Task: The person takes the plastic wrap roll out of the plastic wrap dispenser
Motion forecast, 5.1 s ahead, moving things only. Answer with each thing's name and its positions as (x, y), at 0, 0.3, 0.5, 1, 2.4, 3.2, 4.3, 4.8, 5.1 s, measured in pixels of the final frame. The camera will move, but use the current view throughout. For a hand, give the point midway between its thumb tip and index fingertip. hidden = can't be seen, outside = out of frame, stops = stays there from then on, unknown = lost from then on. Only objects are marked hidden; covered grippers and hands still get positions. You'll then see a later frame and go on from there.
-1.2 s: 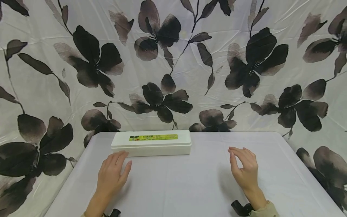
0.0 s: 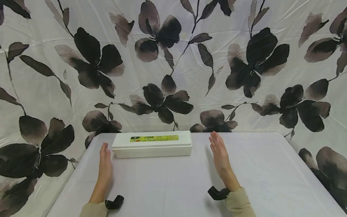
white plastic wrap dispenser box: (152, 150) (152, 150) (152, 150) (152, 151) (155, 152) (163, 156) (172, 157) (176, 158) (179, 159)
white dispenser lid with green label: (152, 139) (152, 139) (152, 139) (152, 139) (155, 141) (163, 144) (173, 146) (176, 146) (179, 147)
left hand: (102, 145) (104, 143) (106, 142) (108, 144) (110, 146) (114, 148) (123, 147) (126, 147) (128, 148)
right hand: (210, 135) (201, 139) (196, 140) (188, 143) (193, 147) (202, 149) (210, 146) (212, 146) (215, 146)

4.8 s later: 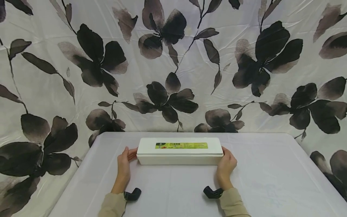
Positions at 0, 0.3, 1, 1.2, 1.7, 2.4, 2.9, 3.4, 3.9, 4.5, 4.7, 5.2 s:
white plastic wrap dispenser box: (180, 159) (183, 159) (184, 160) (186, 161) (192, 162) (195, 163) (197, 165) (199, 168) (199, 173) (198, 178) stops
white dispenser lid with green label: (180, 146) (183, 147) (185, 147) (187, 148) (193, 150) (196, 151) (198, 152) (199, 155) (199, 160) (198, 165) stops
left hand: (129, 147) (131, 147) (134, 147) (135, 148) (142, 148) (144, 148) (145, 152) (147, 155) (145, 160) (153, 170) (154, 167) (157, 164)
right hand: (218, 147) (220, 147) (225, 146) (226, 147) (231, 146) (233, 146) (233, 146) (235, 148) (236, 152) (237, 157) (237, 157) (238, 151)

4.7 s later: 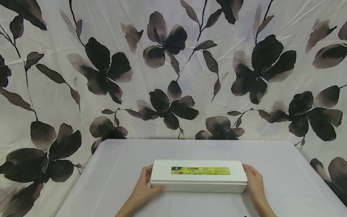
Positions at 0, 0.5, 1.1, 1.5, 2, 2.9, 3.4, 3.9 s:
right hand: (238, 164) (239, 158) (227, 139) (214, 140) (191, 156) (185, 169) stops

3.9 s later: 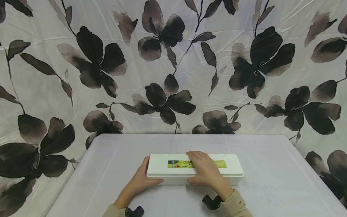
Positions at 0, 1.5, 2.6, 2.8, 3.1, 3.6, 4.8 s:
white dispenser lid with green label: (195, 165) (195, 164) (194, 163) (195, 162) (195, 161) (195, 160) (196, 157)

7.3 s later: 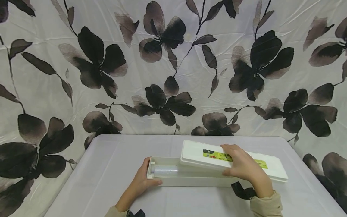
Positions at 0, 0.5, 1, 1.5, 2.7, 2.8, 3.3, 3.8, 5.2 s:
white dispenser lid with green label: (234, 160) (244, 159) (252, 160) (263, 160) (279, 162) (279, 162) (285, 163) (290, 165) (302, 176)
right hand: (216, 158) (224, 156) (231, 156) (240, 155) (258, 154) (259, 154) (266, 155) (271, 157) (285, 172)

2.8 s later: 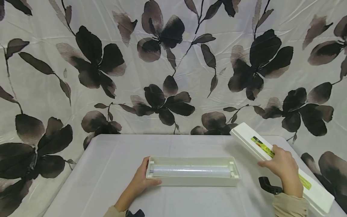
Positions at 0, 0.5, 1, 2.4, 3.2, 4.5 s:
white dispenser lid with green label: (278, 162) (284, 163) (289, 165) (301, 176) (296, 177) (293, 175)
right hand: (258, 154) (265, 155) (270, 156) (284, 172) (280, 170) (278, 166)

